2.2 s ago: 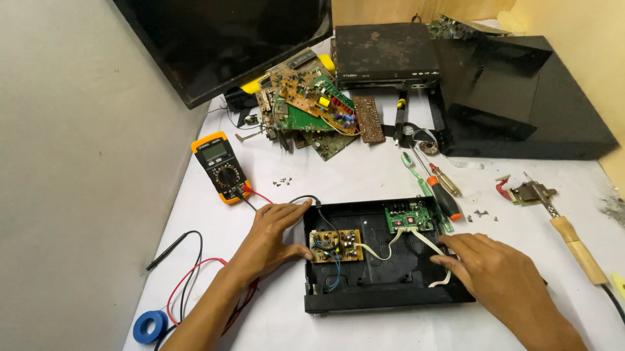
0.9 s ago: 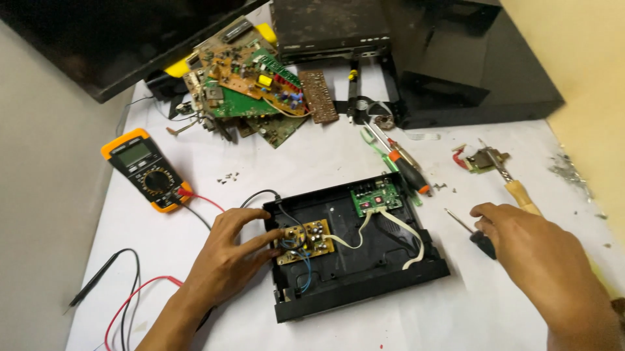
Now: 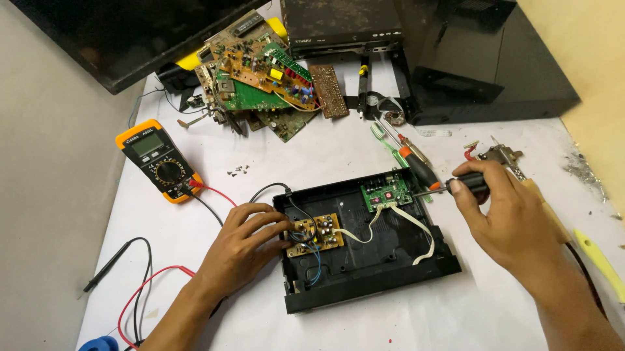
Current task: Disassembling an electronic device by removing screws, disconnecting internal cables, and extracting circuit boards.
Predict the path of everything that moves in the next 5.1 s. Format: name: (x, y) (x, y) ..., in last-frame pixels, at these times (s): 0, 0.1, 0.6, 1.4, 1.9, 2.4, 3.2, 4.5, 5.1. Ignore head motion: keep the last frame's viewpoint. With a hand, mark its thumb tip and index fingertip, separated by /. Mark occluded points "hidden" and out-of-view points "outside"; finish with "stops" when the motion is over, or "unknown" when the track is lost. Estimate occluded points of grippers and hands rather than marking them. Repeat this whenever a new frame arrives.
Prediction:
black-handled screwdriver: (453, 186) (448, 178) (429, 176) (429, 176) (420, 180) (417, 179) (419, 178) (421, 177) (421, 185)
right hand: (460, 187)/(462, 175) (446, 178)/(454, 168) (422, 174)/(436, 168) (420, 174)/(435, 169) (410, 187)/(418, 180) (409, 187)/(420, 173) (421, 194)/(419, 194) (415, 202)/(424, 194) (405, 208)/(419, 173)

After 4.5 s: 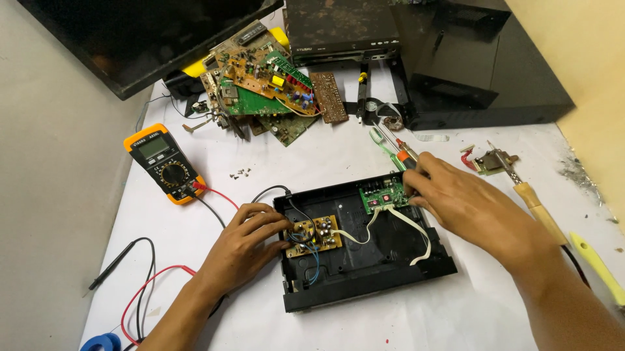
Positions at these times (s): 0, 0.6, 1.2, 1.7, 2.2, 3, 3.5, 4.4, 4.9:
black-handled screwdriver: (417, 181) (418, 188) (418, 185) (418, 184) (420, 182) (432, 204) (427, 202) (444, 188) (444, 186)
right hand: (412, 205)/(420, 197) (401, 212)/(415, 177) (413, 185)/(429, 177) (414, 194)/(424, 187) (453, 197)/(426, 205) (415, 209)/(417, 201) (414, 207)/(413, 198) (432, 193)/(433, 184) (430, 194)/(438, 184)

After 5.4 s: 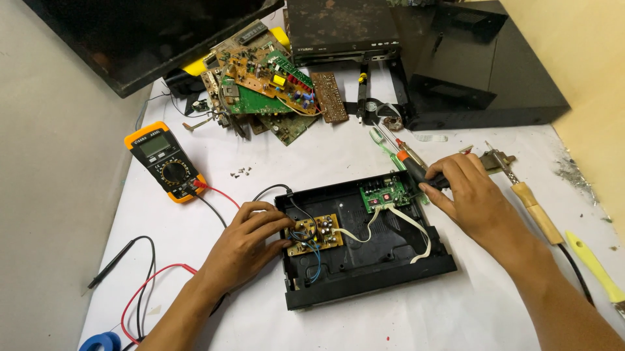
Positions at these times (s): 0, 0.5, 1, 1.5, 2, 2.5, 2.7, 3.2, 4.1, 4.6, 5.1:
open black device chassis with circuit boards: (361, 240) (361, 240) (361, 240) (361, 240) (361, 240) (361, 240) (361, 240) (362, 238) (343, 193) stops
black-handled screwdriver: (436, 182) (417, 179) (414, 180) (444, 184) (425, 198) (465, 191) (466, 191) (457, 190) (461, 195) (417, 123) (406, 122)
left hand: (292, 242)/(293, 225) (291, 241)/(293, 224) (290, 242)/(291, 223) (291, 242)/(293, 223) (288, 239)/(294, 222) (290, 243)/(293, 224) (289, 243)/(292, 219) (277, 211)/(276, 200) (250, 198)/(255, 174) (249, 193)/(253, 174) (248, 192)/(253, 172)
right hand: (423, 186)/(431, 179) (399, 190)/(424, 170) (409, 187)/(415, 180) (438, 186)/(429, 188) (412, 201)/(417, 198) (457, 190)/(455, 188) (461, 191)/(457, 184) (440, 179)/(441, 197) (437, 187)/(439, 157) (398, 103)/(388, 91) (390, 104)/(379, 94)

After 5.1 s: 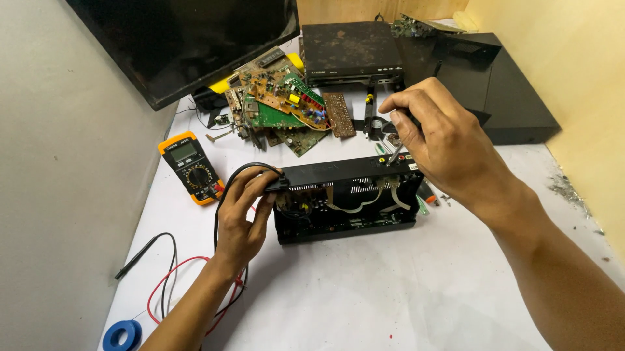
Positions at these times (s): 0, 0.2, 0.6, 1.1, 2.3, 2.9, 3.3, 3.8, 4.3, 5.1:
black-handled screwdriver: (407, 132) (406, 132) (400, 140) (398, 142) (401, 143) (400, 142) (402, 139) (395, 140) stops
right hand: (394, 117)/(385, 109) (391, 119)/(386, 109) (382, 141)/(400, 134) (385, 140)/(405, 139) (382, 142)/(416, 124) (411, 151)/(413, 150) (397, 142)/(404, 134) (403, 144)/(404, 145) (383, 148)/(406, 119) (373, 155)/(398, 123)

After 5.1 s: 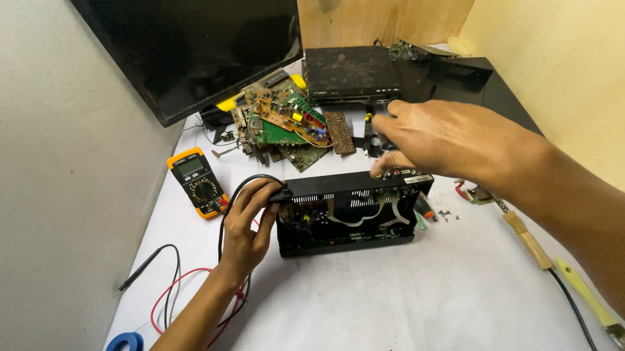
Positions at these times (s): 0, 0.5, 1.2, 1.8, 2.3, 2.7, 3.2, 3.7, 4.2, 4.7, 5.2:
open black device chassis with circuit boards: (349, 212) (349, 211) (348, 210) (348, 211) (346, 211) (347, 211) (348, 208) (349, 209) (345, 257) (350, 268) (356, 262)
black-handled screwdriver: (394, 154) (392, 154) (402, 137) (400, 160) (398, 158) (402, 165) (482, 190) (468, 213) (454, 218) (425, 224) (422, 212)
left hand: (274, 203)/(279, 186) (274, 203)/(278, 187) (274, 202)/(280, 185) (273, 199)/(279, 180) (274, 201)/(278, 181) (273, 202)/(279, 185) (273, 201)/(279, 185) (278, 204)/(279, 181) (286, 210)/(290, 193) (298, 225)/(302, 204) (372, 265)/(378, 239)
right hand: (372, 172)/(395, 141) (389, 160)/(399, 154) (402, 145)/(403, 137) (380, 177)/(395, 170) (386, 174)/(396, 170) (390, 179)/(382, 168) (467, 198)/(463, 189) (458, 215)/(462, 209) (435, 213)/(429, 212) (408, 225)/(400, 218) (405, 213)/(397, 210)

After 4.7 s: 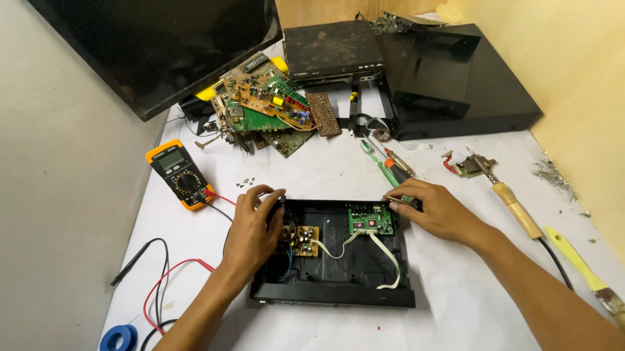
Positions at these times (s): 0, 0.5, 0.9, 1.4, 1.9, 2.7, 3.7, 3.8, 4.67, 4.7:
black-handled screwdriver: (409, 202) (406, 191) (405, 190) (421, 191) (432, 189) (425, 166) (415, 165) stops
left hand: (281, 212)/(283, 191) (355, 247)/(361, 220) (355, 236)/(364, 196) (357, 226)/(370, 185) (358, 218)/(374, 188) (364, 212)/(377, 193) stops
right hand: (392, 204)/(384, 198) (389, 193)/(382, 190) (391, 193)/(384, 187) (403, 193)/(393, 183) (410, 192)/(403, 183) (409, 187)/(400, 192) (393, 182)/(412, 188) (395, 187)/(409, 189) (396, 186)/(403, 189) (395, 186)/(404, 189)

